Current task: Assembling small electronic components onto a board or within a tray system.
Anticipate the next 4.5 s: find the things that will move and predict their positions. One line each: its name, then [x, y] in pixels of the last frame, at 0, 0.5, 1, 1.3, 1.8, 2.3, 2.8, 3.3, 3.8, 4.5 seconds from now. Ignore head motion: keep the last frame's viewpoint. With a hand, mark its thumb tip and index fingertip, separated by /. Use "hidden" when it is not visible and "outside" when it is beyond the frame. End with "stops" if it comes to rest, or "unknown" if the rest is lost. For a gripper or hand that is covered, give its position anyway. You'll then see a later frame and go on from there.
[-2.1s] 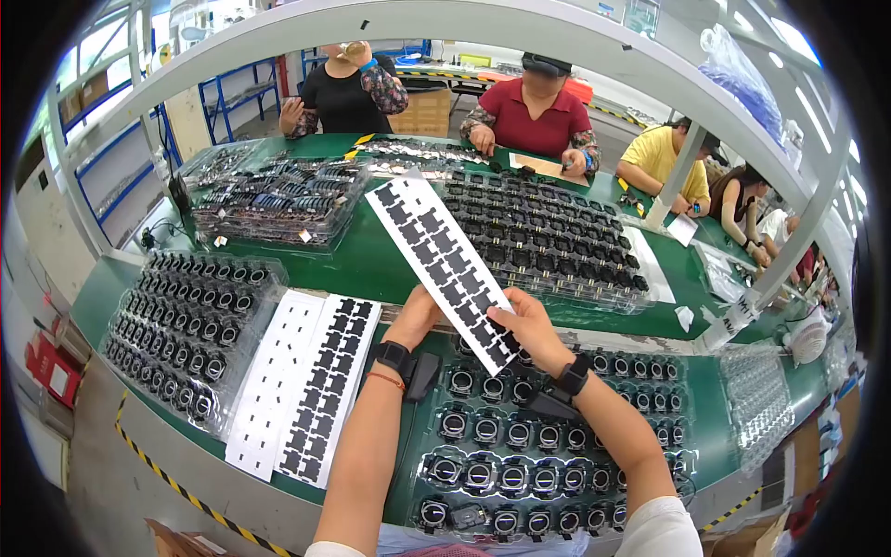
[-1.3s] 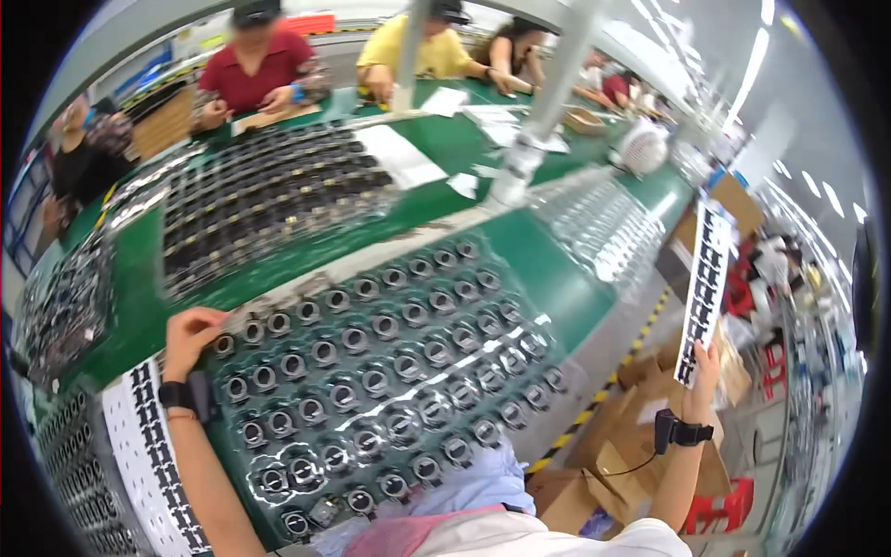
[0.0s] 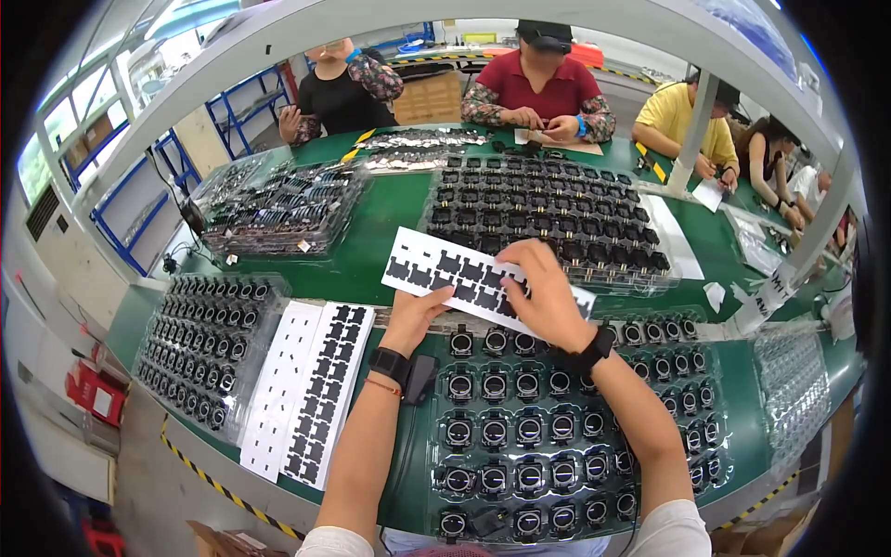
white backing sheet with black stickers: [480, 285] [515, 302] [509, 306] [508, 302] [509, 321] [509, 322] [507, 321] [506, 319] [504, 313] [498, 299]
black die-cut sticker: hidden hidden hidden hidden hidden hidden hidden [486, 294] [490, 289] [513, 273]
left hand: [450, 290]/[440, 266] [468, 316]/[466, 289] [475, 318]/[476, 293] [478, 318]/[479, 293] [482, 332]/[479, 301] [473, 318]/[471, 297] [471, 312]/[470, 293] [469, 311]/[468, 292] [472, 305]/[472, 286] [462, 290]/[456, 273]
right hand: [511, 281]/[507, 259] [480, 309]/[480, 292] [490, 311]/[495, 305] [495, 306]/[502, 299] [501, 316]/[505, 308] [494, 312]/[498, 304] [493, 306]/[494, 299] [492, 303]/[495, 298] [499, 296]/[501, 292] [519, 274]/[523, 267]

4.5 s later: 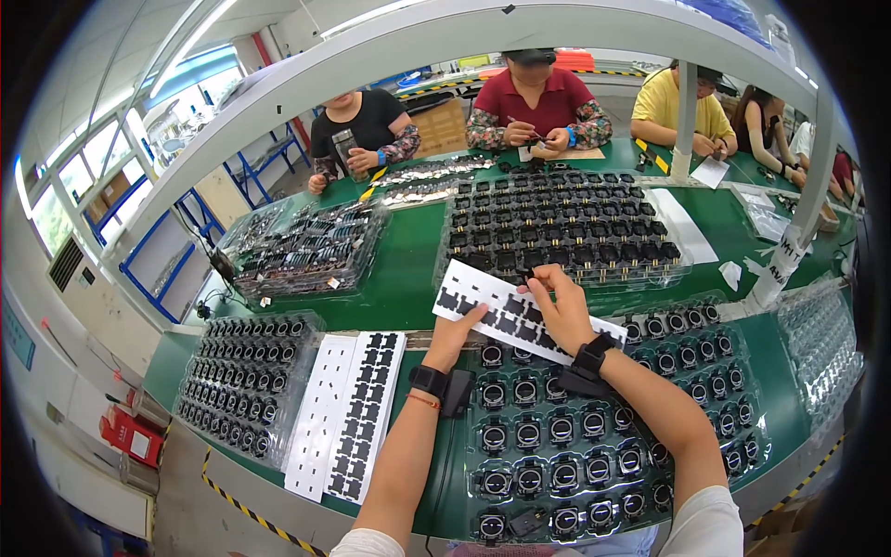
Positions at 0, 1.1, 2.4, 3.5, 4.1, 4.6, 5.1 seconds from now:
white backing sheet with black stickers: [518, 312] [579, 312] stops
black smartwatch case: [491, 355] [491, 355] [496, 309] [501, 308] [503, 310] [498, 310] [484, 312]
black die-cut sticker: [526, 284] [514, 305] [505, 301] [505, 304] [504, 306] [497, 307] [483, 308]
left hand: [483, 308]/[476, 293] [489, 343]/[470, 341] [498, 326]/[489, 296] [495, 324]/[494, 292] [496, 326]/[495, 293] [494, 324]/[494, 293] [481, 313]/[480, 299]
right hand: [532, 284]/[536, 277] [518, 319]/[515, 300] [522, 300]/[513, 296] [522, 300]/[513, 301] [520, 304]/[512, 305] [517, 310]/[505, 306] [510, 320]/[493, 301]

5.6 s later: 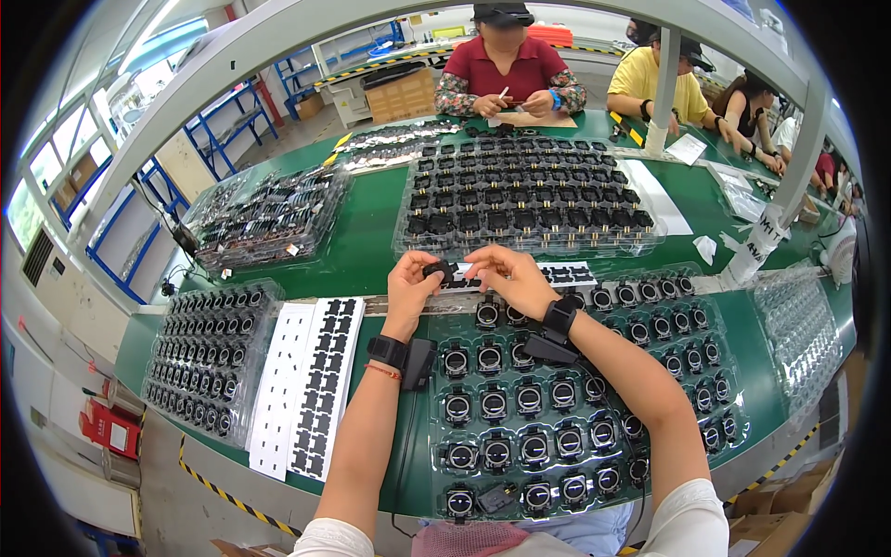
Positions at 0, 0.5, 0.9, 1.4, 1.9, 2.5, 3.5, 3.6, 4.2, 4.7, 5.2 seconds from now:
black smartwatch case: [437, 273] [446, 287] [451, 307] [444, 294] [443, 281] [447, 288] [456, 315] stops
left hand: [441, 274]/[435, 261] [445, 280]/[440, 266] [461, 307]/[456, 292] [449, 287]/[447, 268] [441, 283]/[443, 262] [446, 285]/[448, 267] [462, 308]/[457, 300] stops
right hand: [481, 274]/[469, 262] [489, 274]/[483, 255] [492, 276]/[485, 259] [485, 282]/[481, 269] [516, 247]/[548, 191] [512, 251]/[509, 205] [493, 271]/[478, 268] [491, 272]/[477, 270] unknown

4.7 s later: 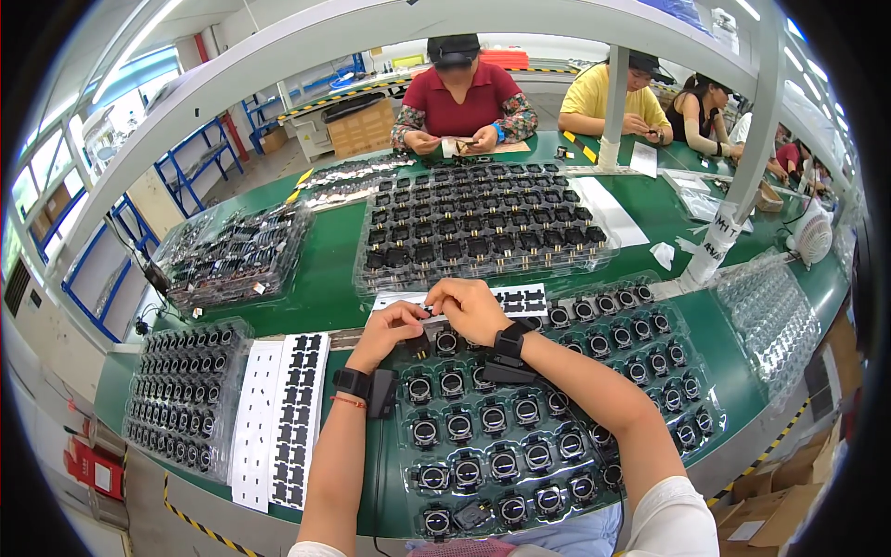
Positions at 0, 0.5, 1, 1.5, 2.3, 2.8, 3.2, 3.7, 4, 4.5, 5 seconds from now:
white backing sheet with black stickers: [459, 304] [459, 304] [459, 304] [459, 304] [459, 304] [461, 307] [470, 287] [435, 290] [439, 299] [443, 308] [443, 320]
left hand: [419, 331]/[417, 331] [419, 335]/[415, 333] [421, 337]/[419, 331] [424, 334]/[421, 330] [425, 338]/[426, 327] [408, 316]/[406, 315] [411, 314]/[419, 314] [402, 303]/[403, 292] [408, 312]/[403, 292] [417, 322]/[411, 301] [418, 328]/[415, 309]
right hand: [450, 300]/[434, 299] [445, 301]/[436, 299] [448, 313]/[437, 299] [441, 323]/[442, 312] [444, 320]/[444, 312] [444, 307]/[446, 305] [450, 278]/[449, 274] [438, 316]/[431, 312] [434, 305]/[431, 293] [435, 314]/[441, 302] [434, 323]/[439, 317]

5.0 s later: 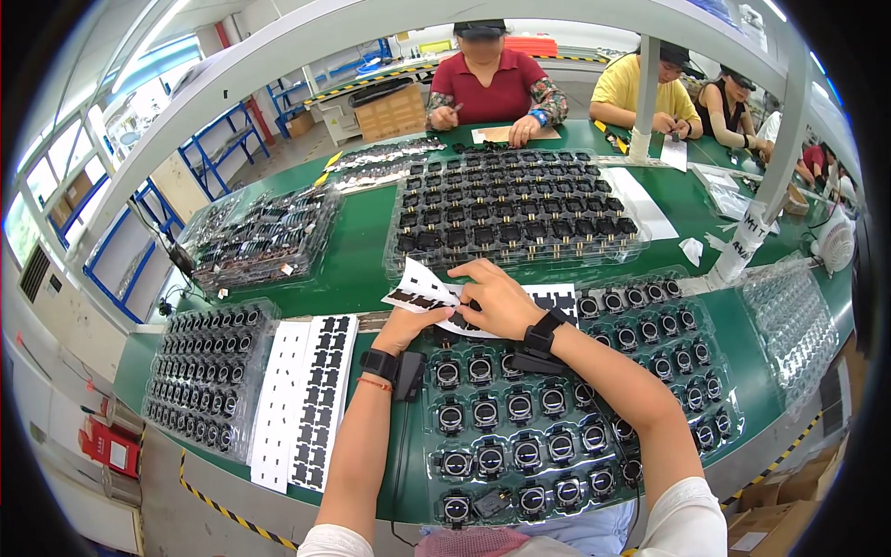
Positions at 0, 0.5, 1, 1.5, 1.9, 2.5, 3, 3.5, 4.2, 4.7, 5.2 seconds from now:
black die-cut sticker: hidden hidden hidden hidden hidden hidden hidden hidden [456, 289] [493, 248] [522, 246]
left hand: [448, 312]/[446, 293] [448, 309]/[445, 289] [447, 307]/[443, 286] [447, 306]/[443, 283] [446, 308]/[442, 284] [444, 307]/[440, 283] [443, 308]/[439, 283] [441, 302]/[438, 285] [449, 296]/[435, 273] [434, 282]/[424, 268] [410, 288]/[387, 259]
right hand: [465, 308]/[470, 302] [464, 303]/[471, 300] [469, 296]/[475, 290] [473, 294]/[480, 289] [476, 292]/[483, 288] [475, 291]/[480, 286] [473, 295]/[473, 289] [470, 294]/[470, 290] [466, 293]/[463, 288] [501, 256]/[491, 233] [517, 266]/[518, 233]

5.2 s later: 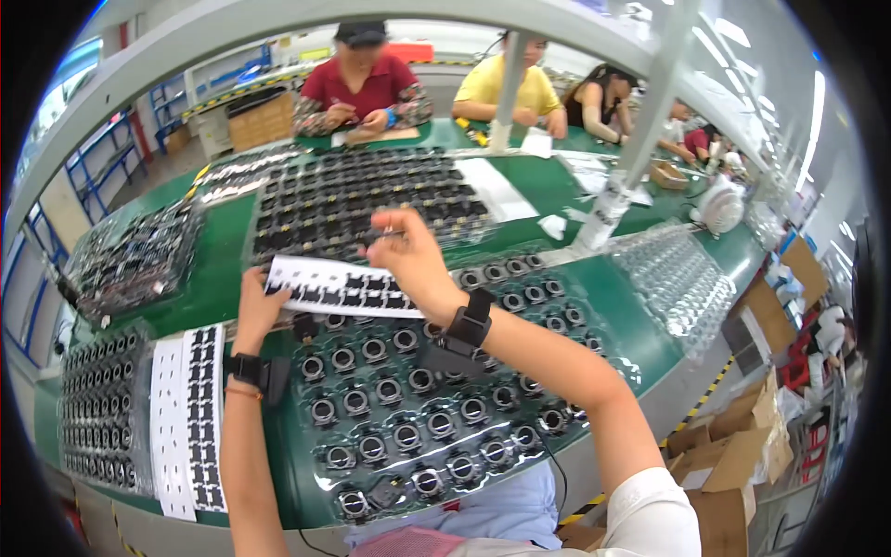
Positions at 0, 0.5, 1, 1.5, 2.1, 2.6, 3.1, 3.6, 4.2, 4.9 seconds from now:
white backing sheet with black stickers: [348, 288] [409, 286] [409, 286] [409, 286] [409, 286] [402, 267] [423, 290] stops
black smartwatch case: [336, 320] hidden hidden hidden hidden [361, 277] [393, 297] [392, 294] [384, 293] [382, 307]
black die-cut sticker: [379, 235] [388, 298] [381, 301] [385, 299] [376, 301] [396, 295] [397, 275] [399, 277] [389, 289] [405, 285]
left hand: [282, 294]/[259, 267] [361, 333]/[354, 323] [349, 322]/[325, 303] [343, 325]/[327, 314] [349, 322]/[326, 314] [342, 266]/[341, 276] [376, 318]/[380, 288] [383, 314]/[385, 285] [382, 312]/[381, 283] [394, 327]/[389, 295]
right hand: [374, 255]/[374, 224] [400, 305]/[387, 288] [397, 302]/[385, 292] [399, 302]/[388, 292] [399, 305]/[384, 294] [408, 300]/[404, 294] [414, 286]/[407, 277] [418, 294]/[409, 278] [416, 303]/[399, 291] [420, 295]/[415, 272]

